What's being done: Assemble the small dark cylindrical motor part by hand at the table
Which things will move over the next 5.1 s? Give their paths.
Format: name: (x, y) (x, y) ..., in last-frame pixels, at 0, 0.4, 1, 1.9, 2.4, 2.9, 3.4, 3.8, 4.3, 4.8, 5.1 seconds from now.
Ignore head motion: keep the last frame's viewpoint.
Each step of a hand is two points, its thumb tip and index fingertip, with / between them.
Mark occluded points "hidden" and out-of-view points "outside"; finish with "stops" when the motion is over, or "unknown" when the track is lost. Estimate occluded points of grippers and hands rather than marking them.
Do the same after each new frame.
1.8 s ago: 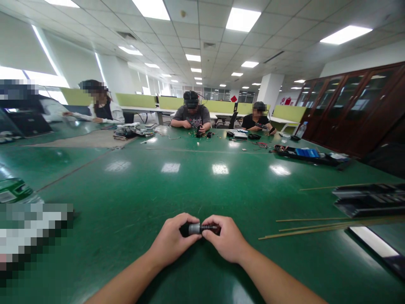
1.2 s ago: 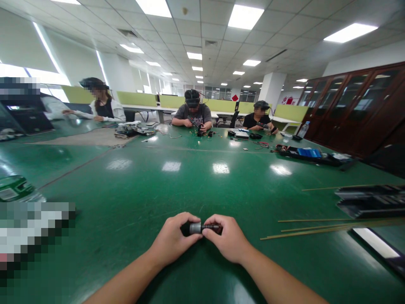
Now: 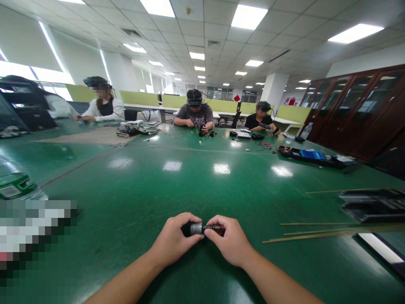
small dark cylindrical motor part with silver band: (201, 229) (201, 228) (201, 227) (200, 227) (200, 227) (200, 226) (199, 225) (198, 223) (198, 223) (197, 220) (196, 219)
left hand: (201, 235)/(201, 224) (201, 234)/(201, 224) (200, 234)/(201, 224) (199, 233)/(200, 222) (199, 232)/(200, 222) (199, 232)/(199, 222) (197, 231)/(197, 220) (198, 229)/(198, 218) (197, 228)/(198, 217) (196, 226)/(198, 214) (196, 225)/(198, 209)
right hand: (208, 231)/(207, 230) (209, 230)/(208, 230) (209, 230)/(208, 230) (210, 229)/(209, 228) (210, 229)/(209, 228) (211, 228)/(210, 228) (211, 227)/(210, 226) (211, 226)/(210, 226) (210, 225)/(209, 226) (210, 223)/(209, 224) (210, 222)/(209, 223)

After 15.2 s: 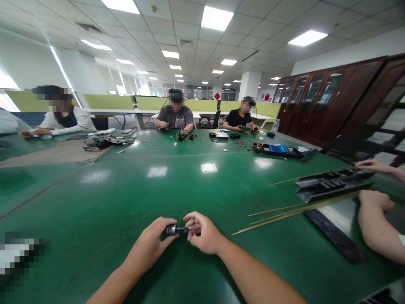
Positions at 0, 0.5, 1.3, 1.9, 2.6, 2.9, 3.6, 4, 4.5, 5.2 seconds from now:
small dark cylindrical motor part with silver band: (176, 230) (177, 240) (176, 233) (176, 236) (174, 233) (173, 233) stops
left hand: (175, 236)/(176, 225) (176, 244)/(181, 233) (174, 239)/(175, 227) (174, 240)/(176, 229) (172, 238)/(174, 227) stops
right hand: (192, 240)/(185, 222) (191, 244)/(181, 226) (181, 240)/(180, 231) (181, 238)/(179, 234) (180, 236)/(179, 232) (180, 236)/(179, 232) (182, 235)/(181, 231) stops

